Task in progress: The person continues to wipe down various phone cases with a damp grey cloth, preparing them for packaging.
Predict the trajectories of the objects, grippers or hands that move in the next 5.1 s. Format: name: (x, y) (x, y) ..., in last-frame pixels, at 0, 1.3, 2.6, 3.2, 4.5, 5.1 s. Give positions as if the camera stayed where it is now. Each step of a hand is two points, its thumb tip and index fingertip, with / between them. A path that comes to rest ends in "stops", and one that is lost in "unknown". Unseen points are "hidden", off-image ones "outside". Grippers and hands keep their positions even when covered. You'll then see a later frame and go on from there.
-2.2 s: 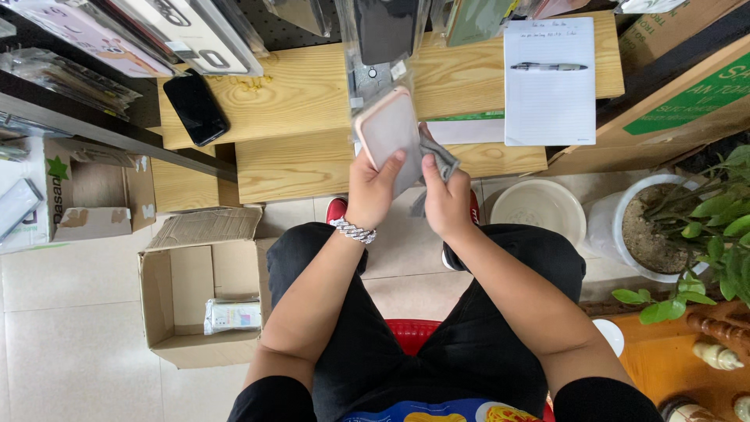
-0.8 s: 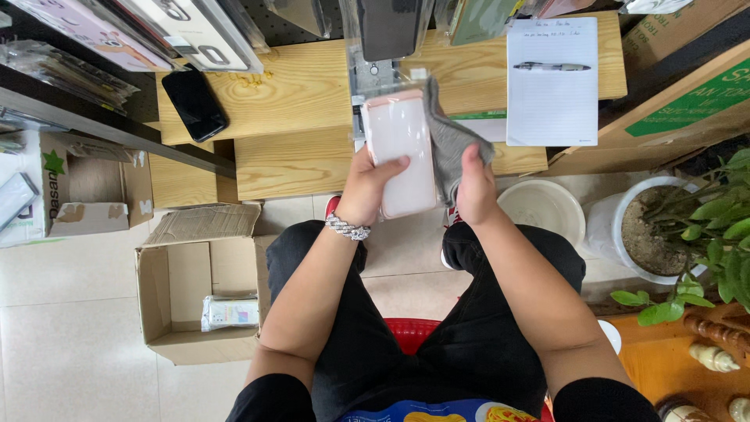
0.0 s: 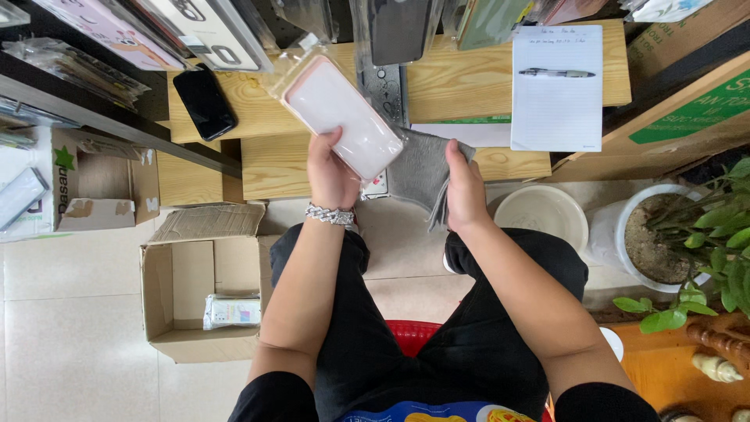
pink phone case in clear plastic sleeve: (342, 117) (453, 201) (396, 100) (406, 92) (422, 79) (422, 79)
grey cloth: (422, 173) (461, 134) (493, 127) (481, 124) (446, 138) (440, 102)
left hand: (339, 127)/(334, 111) (432, 202)/(448, 157) (386, 94)/(368, 72) (404, 100)/(387, 71) (458, 148)/(455, 134) (340, 90)/(350, 86)
right hand: (449, 142)/(451, 158) (457, 147)/(451, 111) (537, 109)/(518, 105) (536, 104)/(505, 99) (460, 130)/(463, 130) (530, 98)/(530, 101)

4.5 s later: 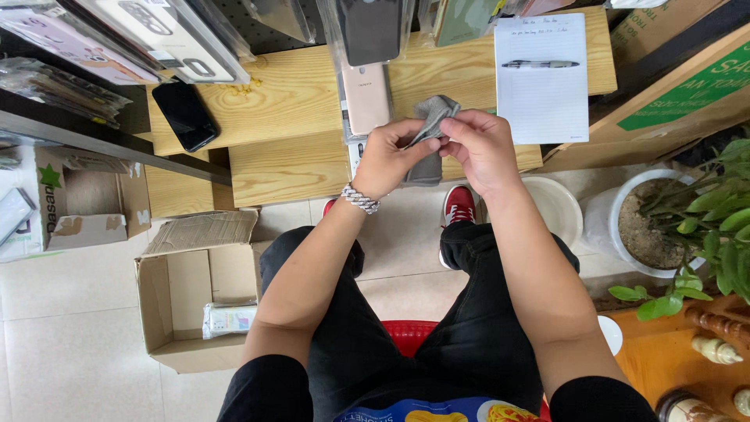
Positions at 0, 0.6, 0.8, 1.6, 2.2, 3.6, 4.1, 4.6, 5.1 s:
grey cloth: (429, 138) (420, 103) (425, 102) (395, 152) (400, 161) (411, 134) (436, 185) (404, 153) (413, 171)
left hand: (441, 149)/(437, 134) (318, 96)/(327, 91) (325, 93)/(331, 99) (366, 131)/(370, 127) (349, 150)/(343, 153) (327, 130)/(324, 137) (436, 187)/(426, 170) (386, 156)/(375, 133) (413, 157)/(412, 149)
right hand: (443, 129)/(445, 129) (511, 93)/(511, 96) (532, 84)/(530, 98) (432, 158)/(428, 152) (470, 163)/(460, 153) (505, 109)/(503, 101) (444, 165)/(433, 154) (437, 153)/(442, 151) (420, 178)/(431, 148)

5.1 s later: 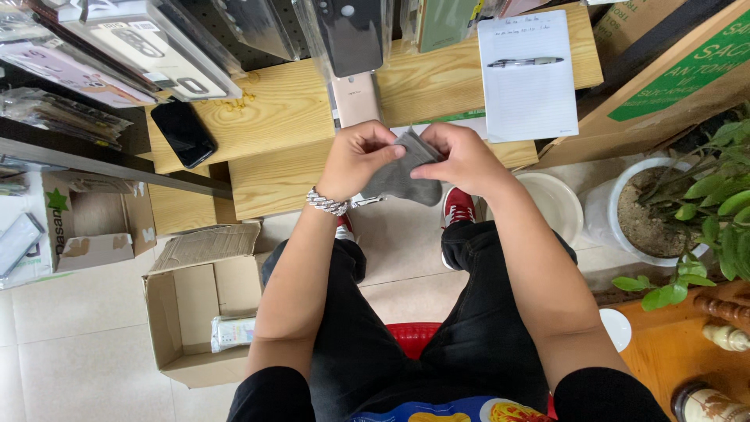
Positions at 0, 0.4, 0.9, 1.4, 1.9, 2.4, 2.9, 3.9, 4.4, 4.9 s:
grey cloth: (404, 172) (407, 161) (378, 140) (378, 129) (369, 157) (382, 149) (398, 148) stops
left hand: (403, 159)/(402, 151) (392, 161)/(391, 149) (318, 117)/(302, 122) (294, 116)/(286, 121) (287, 141)/(280, 146) (295, 144)/(289, 147) (308, 142)/(301, 148) (321, 139)/(319, 150) (386, 156)/(377, 157) (396, 166)/(388, 161)
right hand: (411, 179)/(420, 149) (415, 175)/(418, 167) (445, 161)/(442, 152) (468, 127)/(466, 117) (457, 159)/(456, 131) (473, 128)/(475, 123) (485, 116)/(490, 118) (471, 116)/(476, 123) (413, 156)/(420, 150) (404, 168)/(405, 158)

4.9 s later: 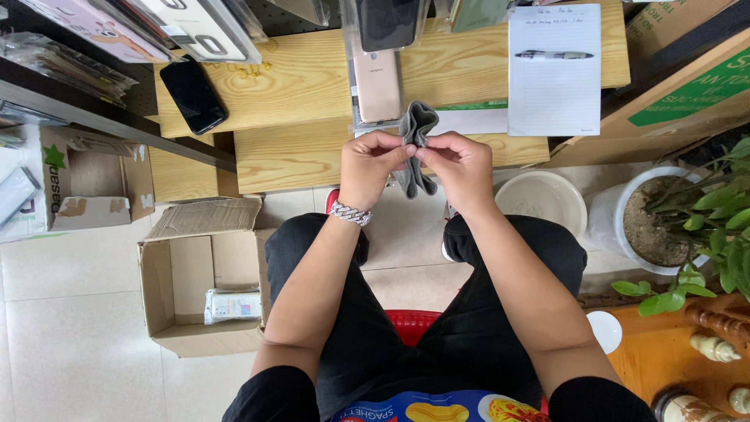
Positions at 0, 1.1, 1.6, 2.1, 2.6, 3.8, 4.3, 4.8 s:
grey cloth: (416, 141) (427, 129) (407, 131) (399, 157) (393, 162) (404, 160) (422, 176) (400, 161)
left hand: (415, 154)/(407, 148) (407, 157)/(398, 148) (381, 151)/(379, 144) (375, 154)/(369, 150) (362, 150)/(360, 143) (356, 155)/(360, 143) (420, 189)/(417, 167) (373, 140)/(372, 147)
right hand: (423, 157)/(425, 147) (415, 166)/(409, 153) (437, 165)/(436, 137) (425, 176)/(428, 174) (431, 167)/(438, 168) (438, 163)/(443, 164) (425, 173)/(427, 159) (439, 179)/(436, 178)

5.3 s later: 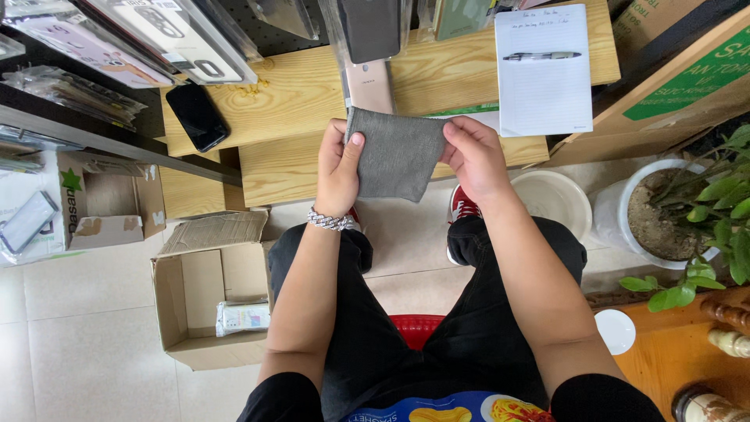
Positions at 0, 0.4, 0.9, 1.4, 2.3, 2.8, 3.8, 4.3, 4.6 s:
grey cloth: (395, 154) (398, 134) (408, 167) (409, 165) (456, 120) (453, 110) (440, 120) (411, 149) (394, 183)
white phone case with pink flowers in plastic sleeve: (372, 179) (372, 179) hidden hidden (356, 162) (408, 193) (411, 179) (391, 143) (366, 133)
left hand: (355, 138)/(358, 145) (414, 169)/(410, 154) (369, 137)/(375, 158) (366, 133)/(364, 146) (374, 189)/(343, 179) (418, 211)/(396, 212) (419, 169)/(425, 147) (368, 156)/(405, 140) (344, 152)/(380, 143)
right hand: (441, 134)/(438, 138) (427, 143)/(402, 134) (434, 151)/(421, 144) (434, 145)/(416, 143) (467, 102)/(470, 104) (483, 103)/(466, 90) (437, 161)/(437, 111) (390, 216)/(380, 169) (379, 246)/(361, 208)

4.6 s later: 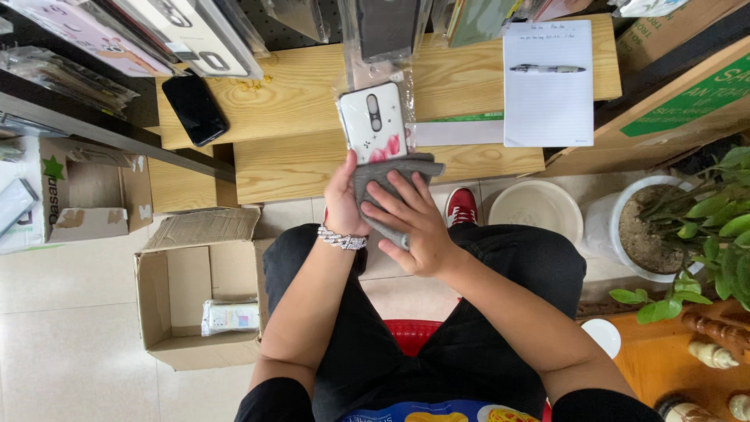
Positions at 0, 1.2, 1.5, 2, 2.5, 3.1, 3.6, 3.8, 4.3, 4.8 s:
grey cloth: (396, 188) (423, 174) (409, 203) (444, 143) (396, 179) (429, 184) (401, 180) (436, 148) (471, 145) (388, 198)
white phone case with pink flowers in plastic sleeve: (377, 137) (375, 146) (338, 128) (421, 189) (382, 135) (339, 132) (394, 133) (415, 186) (437, 195) (388, 144)
left hand: (346, 154)/(382, 146) (353, 146)/(366, 121) (314, 132)/(321, 107) (430, 179)/(438, 152) (347, 147)/(384, 138) (317, 128)/(342, 110) (363, 153)/(400, 146) (410, 165)/(431, 159) (444, 180)/(444, 159) (369, 155)/(386, 132)
right hand: (379, 250)/(361, 211) (421, 209)/(413, 167) (419, 210)/(402, 181) (429, 184)/(428, 131) (381, 240)/(363, 197) (452, 188)/(450, 180) (387, 231)/(376, 187) (426, 189)/(415, 144) (486, 151)/(480, 134) (398, 245)/(370, 208)

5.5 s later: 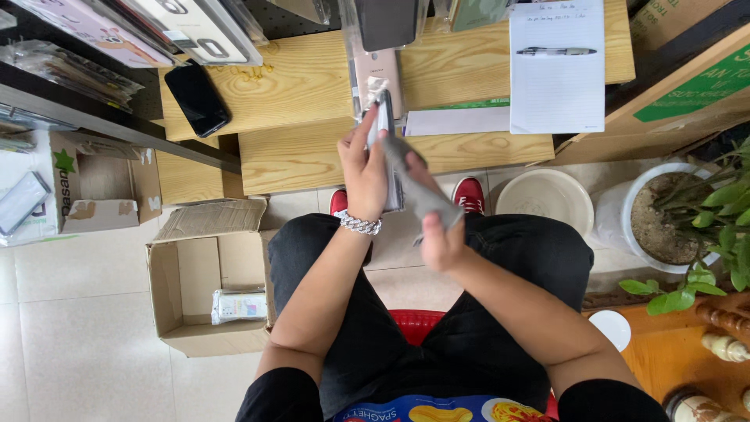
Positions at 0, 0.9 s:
grey cloth: (420, 188) (473, 134)
white phone case with pink flowers in plastic sleeve: (388, 147) (405, 159)
left hand: (387, 141)/(376, 114) (411, 172)/(402, 126)
right hand: (436, 195)/(430, 163) (489, 135)/(488, 138)

